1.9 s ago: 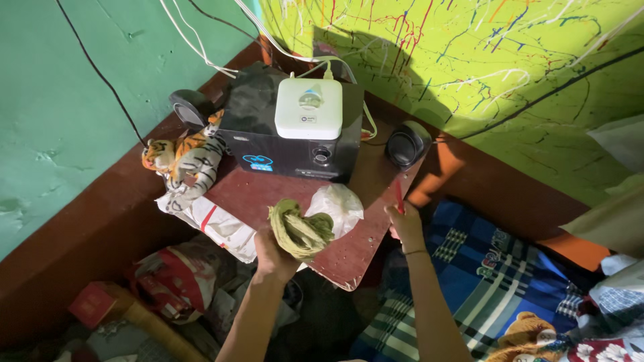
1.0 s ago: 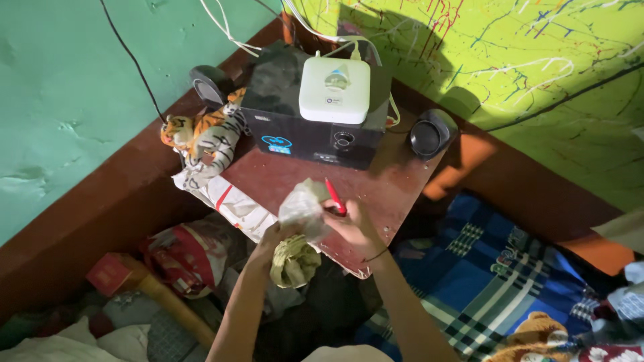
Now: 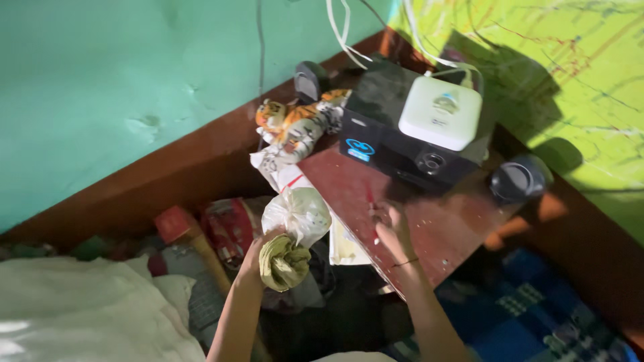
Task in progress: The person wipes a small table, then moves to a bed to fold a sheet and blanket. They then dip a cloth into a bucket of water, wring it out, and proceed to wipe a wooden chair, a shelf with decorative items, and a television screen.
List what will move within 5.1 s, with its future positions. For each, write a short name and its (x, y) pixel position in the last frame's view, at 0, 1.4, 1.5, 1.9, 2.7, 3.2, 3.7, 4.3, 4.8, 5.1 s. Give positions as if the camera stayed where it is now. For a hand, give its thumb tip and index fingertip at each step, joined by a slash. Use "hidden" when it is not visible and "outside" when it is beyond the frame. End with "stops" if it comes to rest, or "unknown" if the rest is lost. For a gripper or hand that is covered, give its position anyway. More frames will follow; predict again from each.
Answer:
yellow-green cloth: (284, 262) (213, 294) (211, 298) (240, 296) (274, 267) (262, 266) (258, 269) (202, 290) outside outside
small white plastic bag: (297, 215) (232, 235) (234, 228) (326, 165) (329, 175) (339, 167) (343, 171) (343, 171) hidden hidden
red pen: (371, 206) (268, 201) (272, 195) (367, 161) (338, 171) (348, 166) (367, 199) hidden hidden hidden
left hand: (278, 226)/(290, 231) (193, 259)/(209, 259) (190, 263)/(206, 262) (219, 269)/(240, 263) (257, 236)/(278, 235) (242, 235)/(261, 231) (241, 239)/(257, 236) (172, 269)/(194, 261) outside outside
right hand: (372, 211)/(373, 205) (263, 216)/(270, 214) (265, 209)/(273, 210) (344, 167)/(355, 166) (343, 180)/(344, 163) (345, 181)/(355, 161) (377, 206)/(373, 197) (193, 297)/(197, 260) outside outside

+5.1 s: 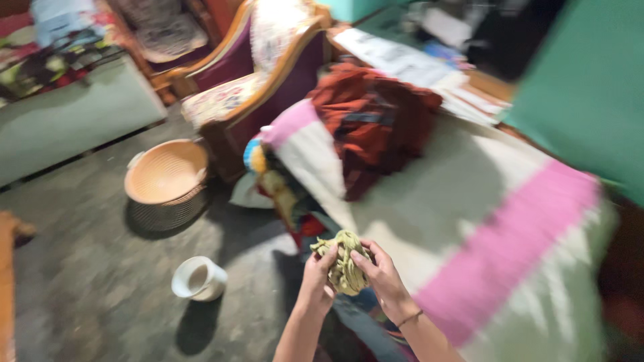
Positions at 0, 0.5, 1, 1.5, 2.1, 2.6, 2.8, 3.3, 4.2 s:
yellow-green cloth: (344, 261) (247, 277) (201, 231) (205, 211) (219, 194) (221, 195) (203, 195) (203, 195) hidden
left hand: (332, 248)/(337, 244) (234, 274)/(237, 267) (197, 234)/(193, 233) (195, 211)/(190, 216) (199, 207)/(199, 208) (179, 200)/(182, 202) (174, 195)/(180, 197) (125, 189)/(144, 188) outside
right hand: (355, 255)/(349, 242) (243, 263)/(242, 258) (193, 223)/(196, 219) (209, 206)/(208, 204) (222, 191)/(223, 188) (223, 193)/(229, 189) (213, 195)/(218, 190) (116, 169)/(118, 172) outside

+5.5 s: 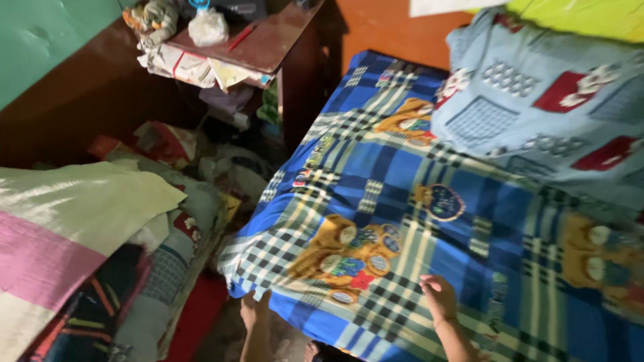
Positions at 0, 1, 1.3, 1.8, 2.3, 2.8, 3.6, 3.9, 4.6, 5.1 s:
black gloves with stack of yellow envelopes and papers: hidden (280, 227) (280, 227) (304, 246) (309, 262) (308, 262) (296, 254) (293, 249) (307, 265) (307, 265)
blue plaid teddy-bear bedsheet: (423, 221) (398, 196) (410, 198) (416, 192) (417, 198) (412, 204) (423, 219) (427, 221) (422, 236) (423, 236)
grey striped thin mattress: hidden hidden hidden hidden hidden (337, 271) (358, 273) (356, 273) (351, 290) (349, 288)
left hand: (271, 288)/(254, 288) (337, 231)/(330, 236) (348, 234)/(333, 225) (298, 248)/(276, 239) (306, 259)/(281, 245) (305, 253)/(292, 248) (274, 253)/(267, 249) (267, 248)/(260, 243) (302, 268)/(276, 241) (299, 266)/(282, 237)
right hand: (420, 275)/(420, 272) (334, 256)/(344, 238) (348, 248)/(354, 238) (347, 257)/(353, 250) (342, 267)/(350, 254) (346, 260)/(352, 257) (386, 255)/(389, 258) (381, 256)/(384, 257) (384, 269)/(387, 265) (380, 269)/(388, 263)

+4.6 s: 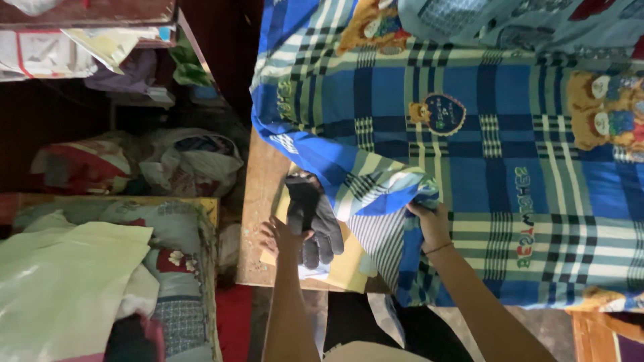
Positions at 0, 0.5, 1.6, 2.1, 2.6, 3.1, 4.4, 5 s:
black gloves with stack of yellow envelopes and papers: (317, 229) (315, 226) (305, 233) (224, 297) (138, 294) (337, 240) outside outside
blue plaid teddy-bear bedsheet: (448, 151) (446, 146) (456, 150) (487, 145) (550, 164) outside outside (609, 233)
left hand: (311, 232)/(268, 216) (307, 229)/(272, 206) (287, 230)/(281, 220) (162, 317)/(165, 294) outside/(23, 327) (176, 286)/(175, 234) (629, 310)/(568, 267) (369, 321)/(331, 329)
right hand: (408, 203)/(410, 195) (404, 204)/(409, 191) (409, 196)/(410, 190) (400, 190)/(405, 181) (347, 250)/(342, 224) (479, 211)/(426, 201) outside (479, 293)/(482, 262)

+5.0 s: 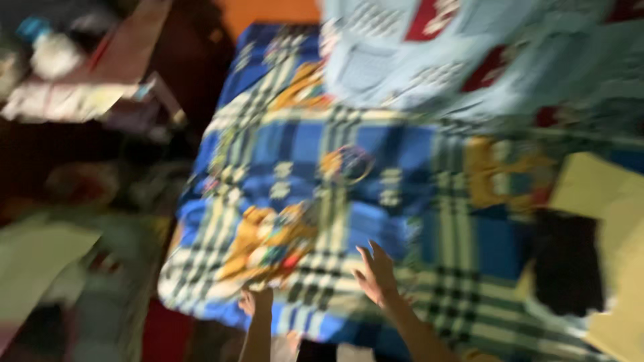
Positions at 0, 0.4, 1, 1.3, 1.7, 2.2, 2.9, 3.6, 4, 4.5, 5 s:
blue plaid teddy-bear bedsheet: (372, 201) (354, 188) (354, 190) (387, 178) (412, 88) outside outside stops
grey striped thin mattress: hidden hidden hidden (340, 243) (388, 183) (429, 129) (394, 33) stops
left hand: (269, 285)/(239, 285) (247, 263)/(220, 262) (255, 239)/(257, 238) (293, 187)/(295, 188) (356, 211)/(340, 183) (438, 224)/(429, 185) (360, 166)/(351, 160) outside outside outside outside
right hand: (355, 275)/(360, 249) (306, 302)/(303, 266) (268, 299)/(289, 258) (340, 218)/(339, 214) (475, 156)/(490, 151) (546, 152)/(600, 153) (397, 153)/(369, 147) (142, 361)/outside outside outside outside

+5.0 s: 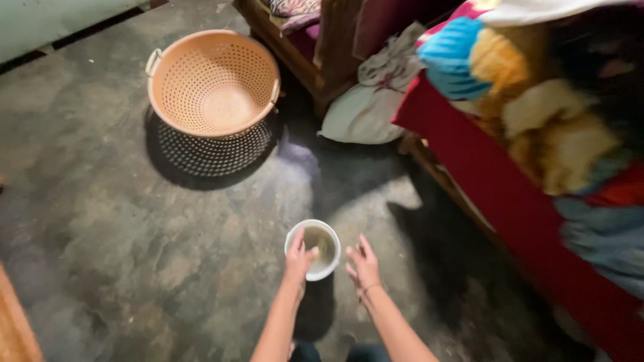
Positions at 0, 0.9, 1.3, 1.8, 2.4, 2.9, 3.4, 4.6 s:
yellow-green cloth: (320, 247) (320, 247) (320, 247) (320, 247) (320, 247) (476, 352) outside outside
small white bucket: (313, 249) (331, 237) (429, 305) outside outside outside stops
left hand: (317, 250)/(303, 226) (309, 261)/(308, 254) (403, 341)/(396, 313) outside outside outside outside outside
right hand: (349, 251)/(362, 237) (344, 269)/(348, 255) outside/(443, 349) outside outside outside outside outside

